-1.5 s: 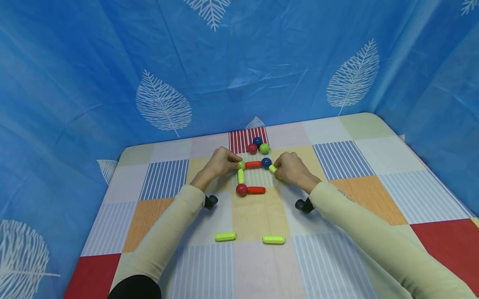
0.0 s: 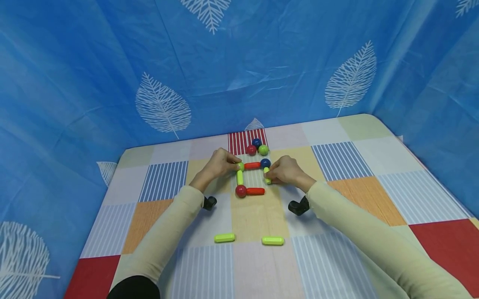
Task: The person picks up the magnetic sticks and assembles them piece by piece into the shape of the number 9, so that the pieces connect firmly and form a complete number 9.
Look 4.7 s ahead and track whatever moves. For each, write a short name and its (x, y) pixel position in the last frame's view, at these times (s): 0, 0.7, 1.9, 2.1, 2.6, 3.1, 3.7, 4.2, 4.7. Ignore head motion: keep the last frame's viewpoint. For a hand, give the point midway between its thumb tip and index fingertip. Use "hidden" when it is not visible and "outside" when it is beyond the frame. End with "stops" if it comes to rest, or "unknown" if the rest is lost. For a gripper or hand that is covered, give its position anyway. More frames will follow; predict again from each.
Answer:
lime green magnetic ball: (263, 149) (263, 149) (275, 151) (285, 155) (297, 169) (289, 183) (272, 187) stops
right hand: (268, 176) (269, 146) (276, 149) (287, 153) (299, 166) (291, 182) (272, 188) stops

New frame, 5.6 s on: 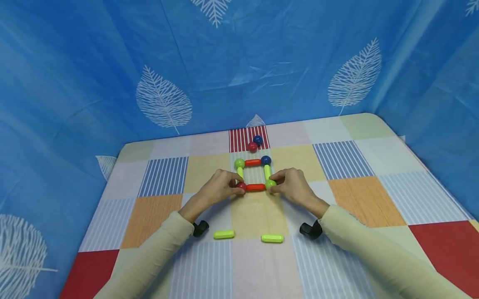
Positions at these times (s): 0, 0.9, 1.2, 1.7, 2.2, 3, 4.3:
left hand: (246, 189) (247, 189) (247, 189) (246, 189) (246, 158) stops
right hand: (271, 186) (265, 157) (265, 158) (265, 160) (265, 160) (265, 160) (271, 236)

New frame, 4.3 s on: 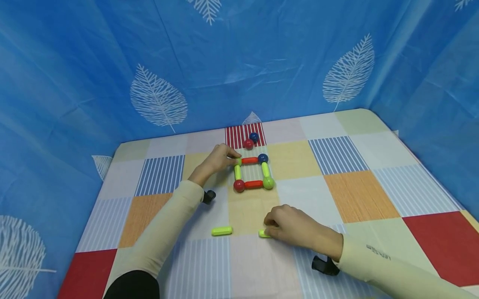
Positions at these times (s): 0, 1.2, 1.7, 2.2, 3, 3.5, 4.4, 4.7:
lime green magnetic stick: (265, 233) (282, 218) (277, 191) (276, 196) stops
right hand: (268, 232) (283, 222) (279, 192) (276, 195) (275, 196) (274, 197) (264, 158) (263, 158)

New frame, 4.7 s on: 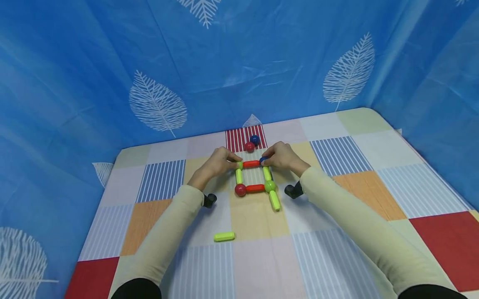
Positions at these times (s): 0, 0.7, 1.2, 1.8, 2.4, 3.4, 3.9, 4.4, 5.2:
red magnetic ball: (249, 147) (250, 148) (251, 147) (216, 159) (203, 189) (265, 222) (280, 220) stops
left hand: (242, 163) (253, 148) (255, 151) (218, 159) (206, 191) (268, 223) (283, 222) stops

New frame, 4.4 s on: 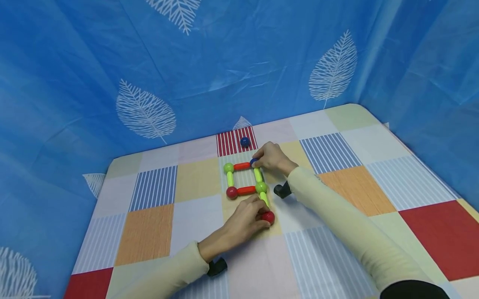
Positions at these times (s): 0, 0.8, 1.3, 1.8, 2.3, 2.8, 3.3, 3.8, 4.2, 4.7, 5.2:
lime green magnetic stick: hidden hidden hidden hidden (217, 237) (216, 235) (230, 222) (247, 218) (249, 220) stops
left hand: (272, 220) (272, 221) (269, 220) (252, 219) (227, 239) (219, 237) (233, 225) (251, 220) (254, 221) stops

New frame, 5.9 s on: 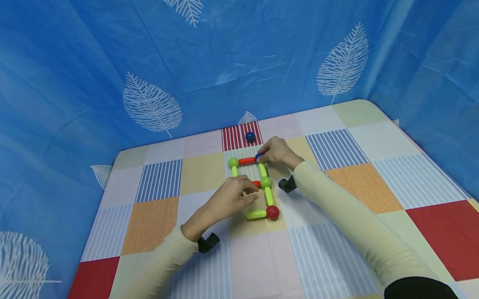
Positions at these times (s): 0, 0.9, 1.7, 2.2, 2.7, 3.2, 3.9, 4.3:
blue magnetic ball: (250, 137) (250, 137) (252, 138) (242, 141) (220, 157) (215, 178) (229, 214) (242, 218)
left hand: (260, 196) (238, 160) (256, 136) (243, 139) (222, 156) (216, 177) (231, 214) (245, 217)

